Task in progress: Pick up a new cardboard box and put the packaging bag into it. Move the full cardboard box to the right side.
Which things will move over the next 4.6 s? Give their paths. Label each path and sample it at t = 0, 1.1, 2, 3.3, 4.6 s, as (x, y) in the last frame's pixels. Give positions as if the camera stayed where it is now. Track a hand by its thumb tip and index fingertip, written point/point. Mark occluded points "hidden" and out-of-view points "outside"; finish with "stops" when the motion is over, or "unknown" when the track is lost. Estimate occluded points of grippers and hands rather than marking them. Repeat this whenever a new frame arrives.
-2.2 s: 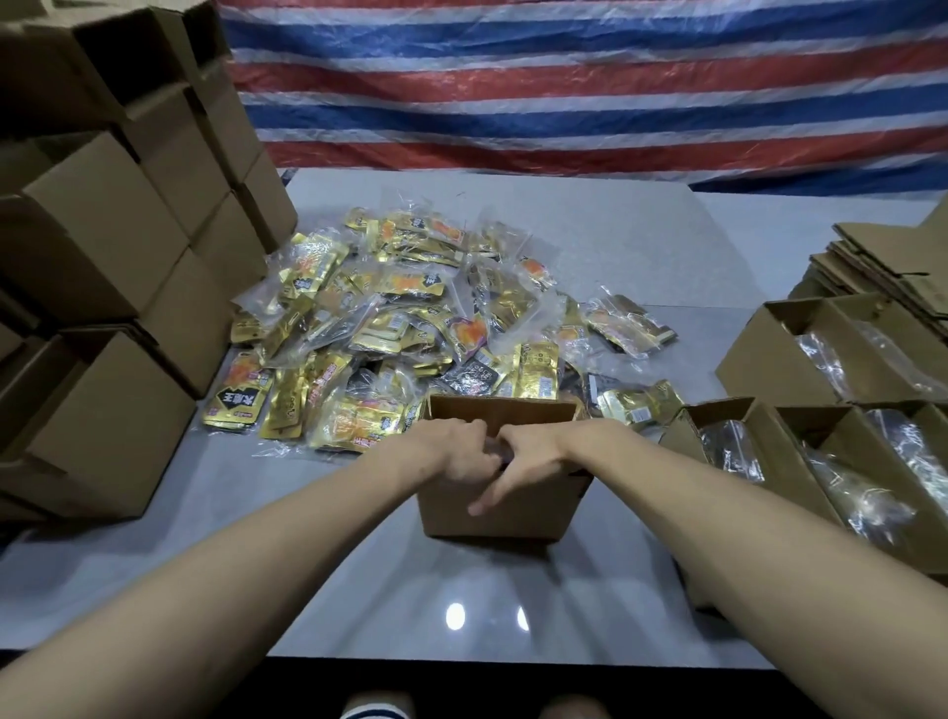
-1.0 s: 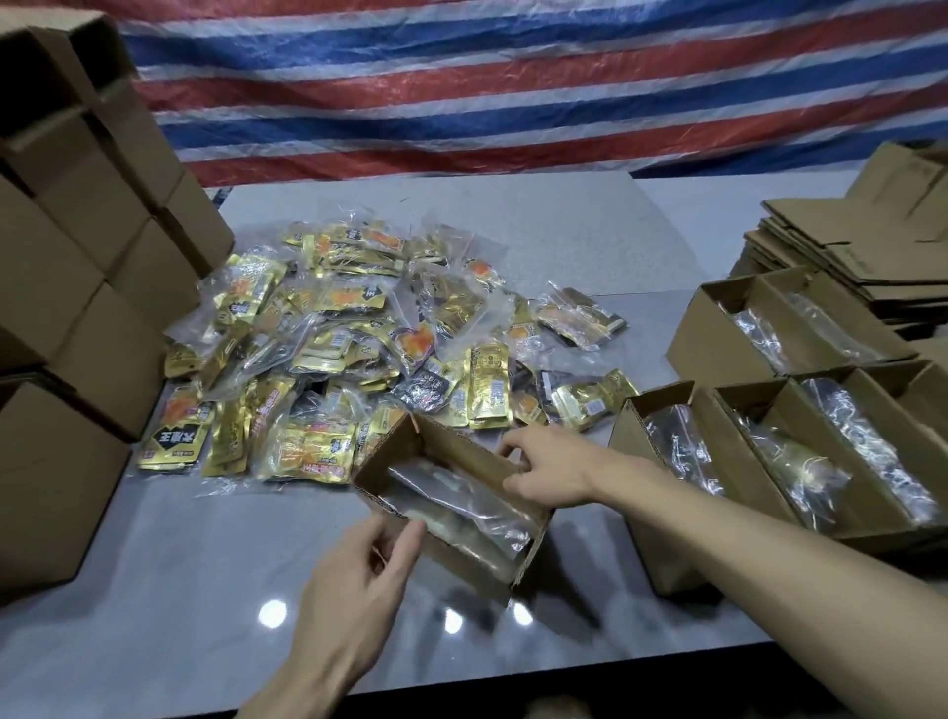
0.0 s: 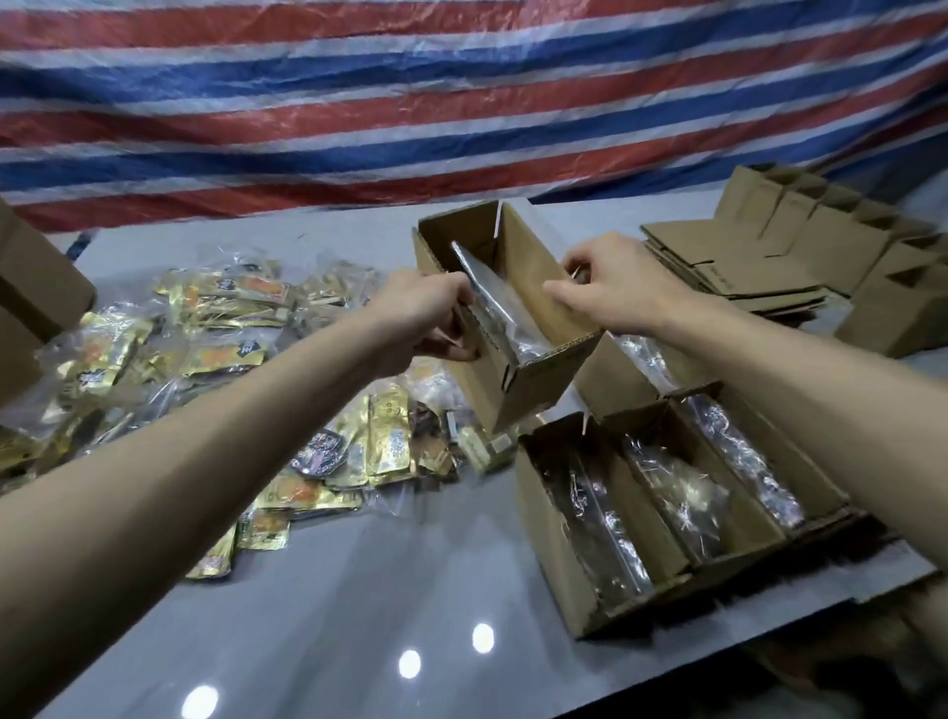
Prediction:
open brown cardboard box: (504, 311) (572, 364) (573, 363) hidden hidden
clear zip bag of snack packets: (501, 307) (573, 368) (581, 372) hidden hidden
left hand: (469, 301)/(473, 312) (466, 481)/(481, 426) (586, 379)/(581, 402) outside outside
right hand: (550, 283)/(576, 301) (611, 354)/(629, 366) (634, 377)/(623, 352) (123, 409)/(107, 416) outside

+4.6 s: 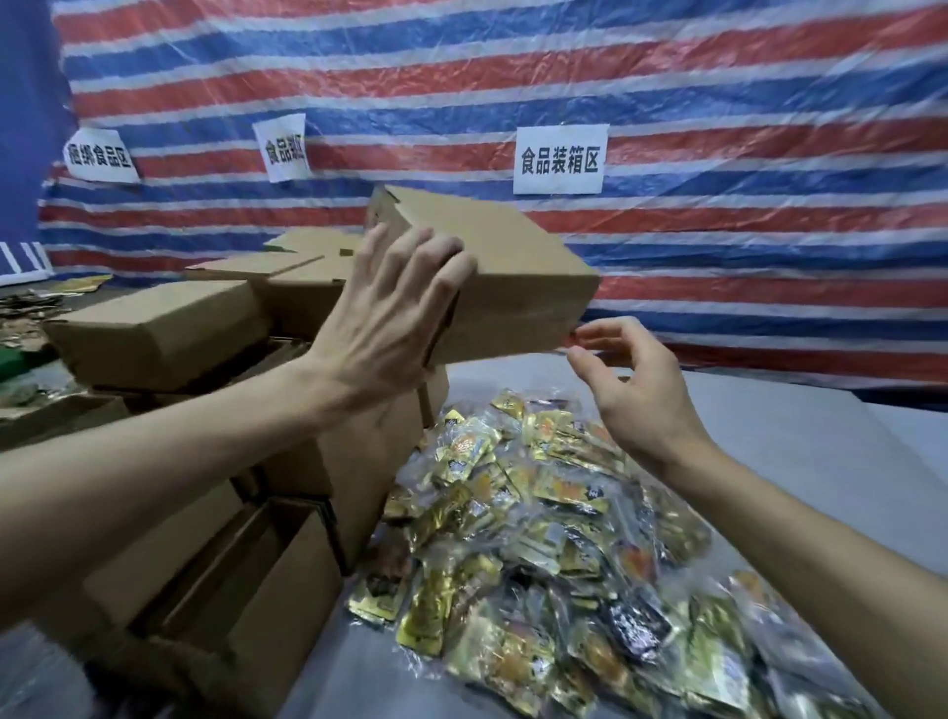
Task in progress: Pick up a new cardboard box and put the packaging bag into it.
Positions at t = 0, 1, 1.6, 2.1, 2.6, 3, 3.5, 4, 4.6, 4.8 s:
open brown cardboard box: (481, 274) outside outside outside outside outside outside outside outside outside
clear zip bag of gold snack packets: (441, 596) (441, 596) (441, 596) (441, 596) (449, 601) outside outside outside (520, 666) (571, 662)
left hand: (431, 340)/(463, 254) outside/(610, 658) outside/(581, 718) (490, 676)/(443, 632) (466, 664)/(468, 678) (502, 697)/outside (471, 686)/(465, 662) (517, 699)/(509, 697) (661, 666)/(611, 630) (740, 670)/(683, 627)
right hand: (575, 345)/(583, 335) outside outside outside outside outside outside outside outside (744, 716)/(764, 630)

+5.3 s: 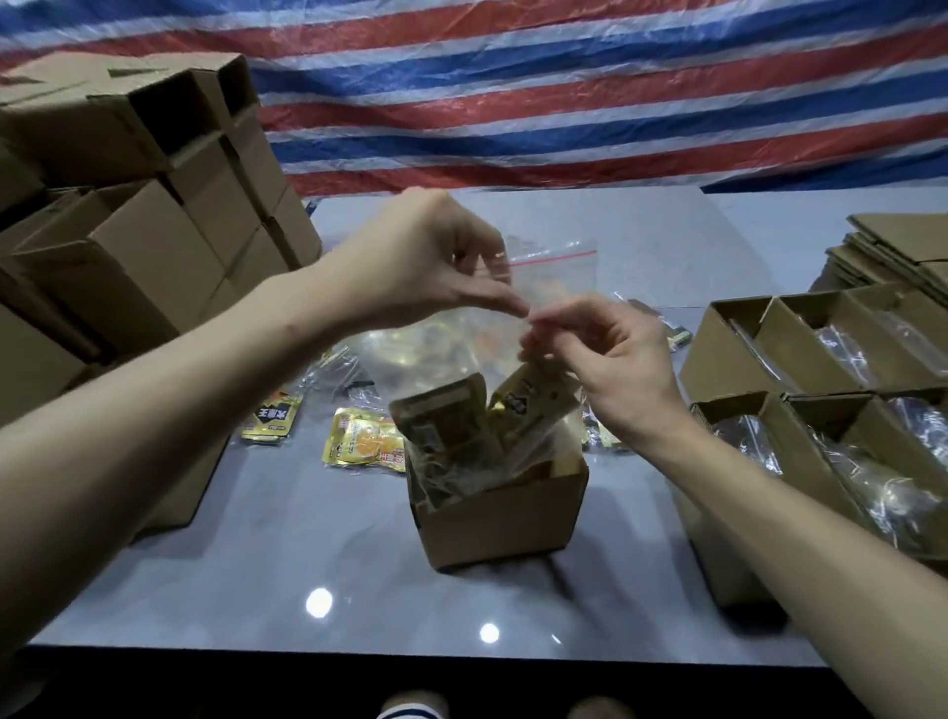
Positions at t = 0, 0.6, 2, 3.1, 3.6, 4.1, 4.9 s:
clear zip bag of gold snack packets: (481, 388) (504, 393) (498, 434) (503, 486) (509, 492) (488, 485) (488, 485)
clear zip bag of gold and orange snack packets: (366, 439) (366, 439) (366, 439) (366, 439) (366, 439) (366, 439) (377, 457)
left hand: (533, 308)/(504, 297) (436, 343)/(431, 337) (446, 397)/(468, 397) (477, 477)/(465, 466) (484, 490)/(482, 475) (403, 411)/(404, 418) (378, 481)/(368, 489)
right hand: (541, 329)/(534, 322) (555, 334)/(556, 322) (570, 414)/(548, 405) (537, 476)/(524, 458) (515, 464)/(566, 489) (514, 455)/(559, 483) (522, 468)/(570, 489)

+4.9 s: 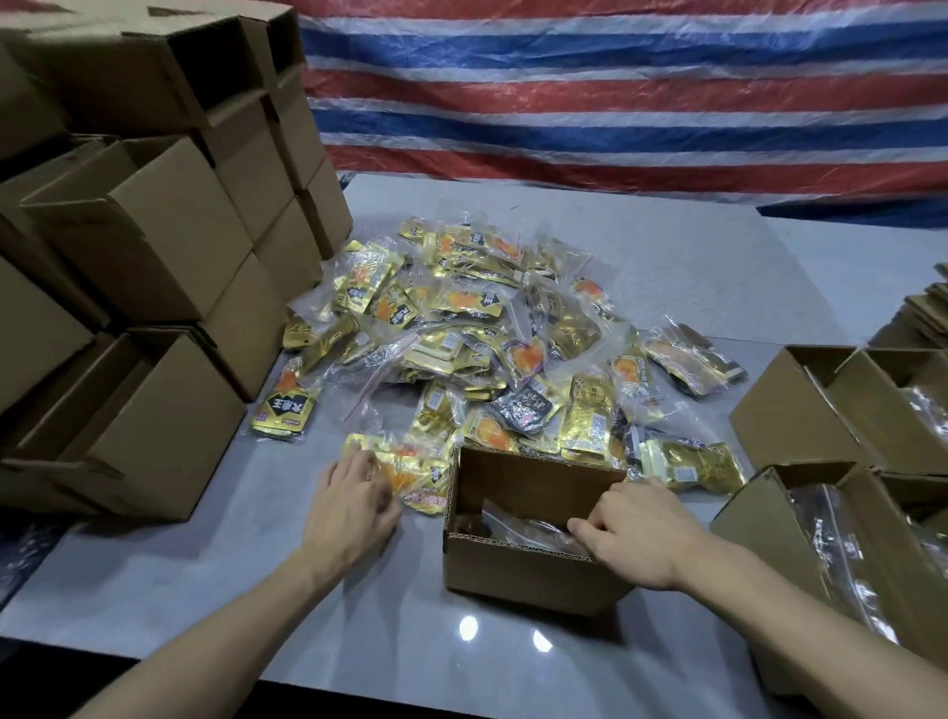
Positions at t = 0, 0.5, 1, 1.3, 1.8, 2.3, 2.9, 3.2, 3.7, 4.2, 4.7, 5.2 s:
open brown cardboard box: (536, 531) (536, 530) (539, 534) (538, 544) (559, 563) (559, 563) (559, 563) (559, 563) (559, 563) (559, 563) (547, 554) (542, 541)
clear zip bag of gold and orange snack packets: (400, 474) (393, 492) (392, 498) (400, 508) (518, 525) hidden (871, 620) (798, 615) (665, 595) (620, 587) (593, 570) (574, 560)
left hand: (397, 499)/(385, 506) (365, 485)/(344, 493) (363, 467)/(362, 468) (394, 438)/(385, 436) (512, 288)/(511, 275) (656, 332)/(622, 314) (526, 291)/(527, 330) (527, 353)/(528, 378) (520, 432)/(505, 476) (520, 473)/(510, 511) (496, 489)/(489, 488) (489, 481)/(485, 473)
right hand: (566, 514)/(622, 548) (569, 515)/(627, 549) (565, 517)/(619, 554) (555, 528)/(578, 547) (578, 412)/(601, 329) (649, 327)/(650, 331) (705, 348)/(699, 356) (675, 385)/(676, 399) (644, 417)/(635, 479) (615, 470)/(621, 503) (583, 495)/(592, 466) (517, 578)/(555, 526)

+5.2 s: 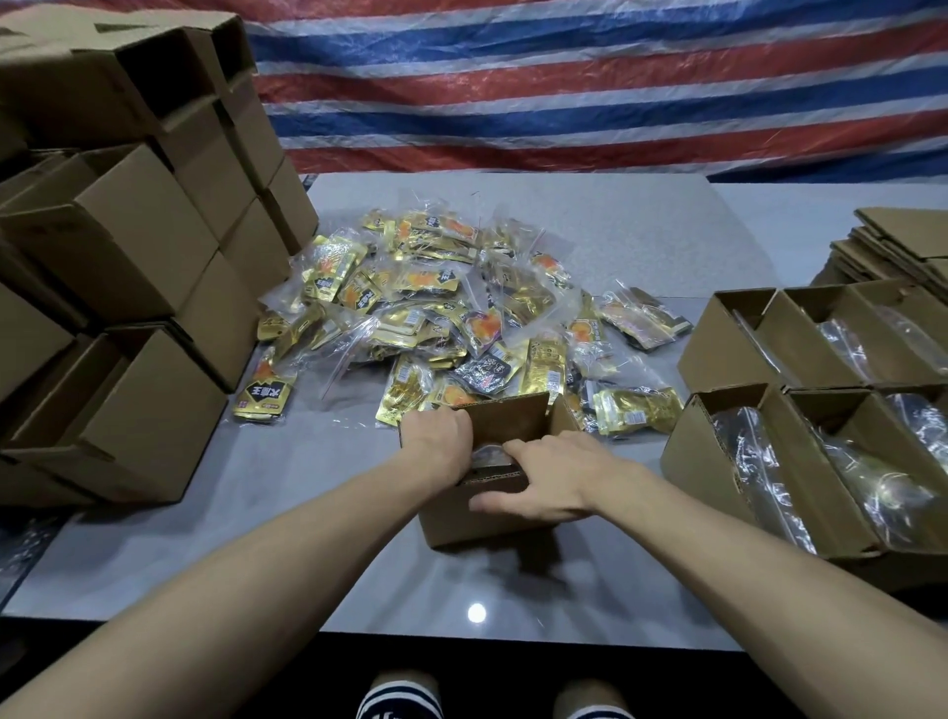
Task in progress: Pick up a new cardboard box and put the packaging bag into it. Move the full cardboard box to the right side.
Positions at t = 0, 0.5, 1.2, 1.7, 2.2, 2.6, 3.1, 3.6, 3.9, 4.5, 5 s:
open brown cardboard box: (492, 471) (489, 468) (495, 471) (503, 468) (579, 433) (663, 315) (677, 268) (674, 307) (672, 328) (678, 352) (679, 338)
clear zip bag of gold and orange snack packets: (492, 457) (499, 454) (495, 465) (498, 467) (569, 424) (681, 290) (695, 250) (680, 300) (676, 323) (689, 350) (690, 323)
clear zip bag of gold and black snack packets: (634, 409) (634, 409) (634, 409) (634, 409) (634, 409) (634, 409) (648, 406) (610, 427) (600, 435) (586, 465) (606, 462)
left hand: (451, 434)/(448, 428) (496, 455)/(474, 451) (487, 505)/(477, 457) (479, 517)/(483, 499) (528, 449)/(547, 442) (563, 352)/(550, 330) (621, 444)/(640, 394) (565, 451)/(604, 428) (547, 464)/(550, 470) (541, 519)/(538, 494) (580, 477)/(613, 437)
right hand: (471, 503)/(510, 466) (478, 494)/(512, 458) (508, 504)/(512, 463) (527, 507)/(526, 489) (582, 410)/(589, 371) (724, 288)/(720, 300) (744, 266)/(741, 270) (728, 300)/(720, 300) (724, 322)/(720, 320) (724, 348)/(725, 346) (651, 360)/(655, 347)

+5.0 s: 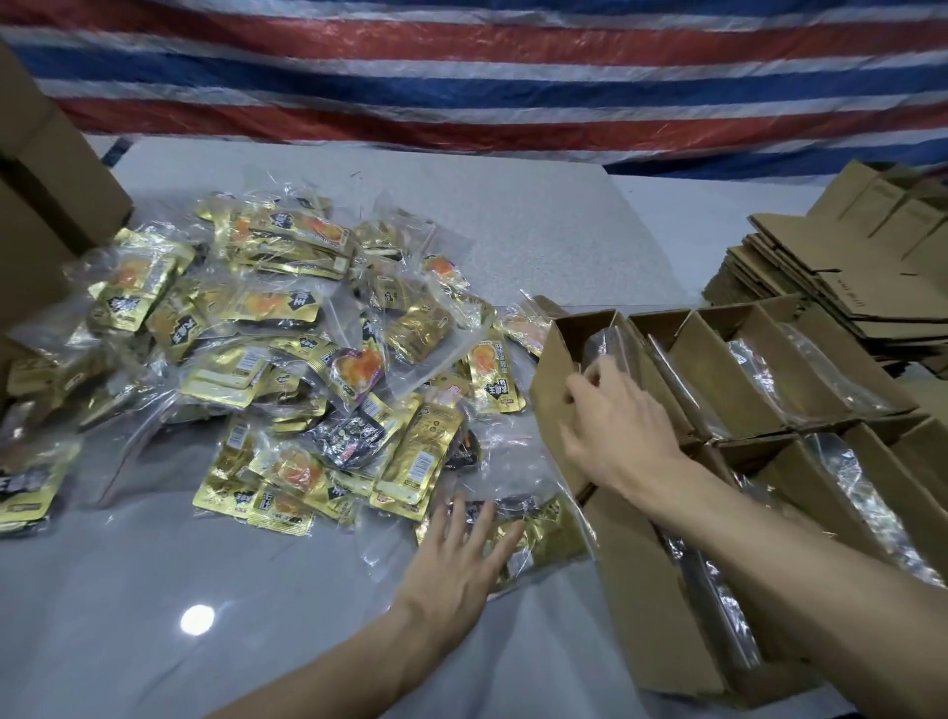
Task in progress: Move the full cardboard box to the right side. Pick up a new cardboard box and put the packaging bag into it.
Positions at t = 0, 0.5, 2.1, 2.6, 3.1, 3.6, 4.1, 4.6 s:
open brown cardboard box: hidden hidden hidden hidden hidden (355, 657) (303, 661) (313, 649)
left hand: (487, 560)/(525, 504) (467, 598)/(494, 543) unknown
right hand: (567, 413)/(571, 395) (587, 437)/(581, 411) (71, 214)/(15, 214) (85, 200)/(2, 187) (310, 130)/(396, 112) (502, 564)/(475, 548) (423, 599)/(421, 584) (419, 562)/(436, 589)

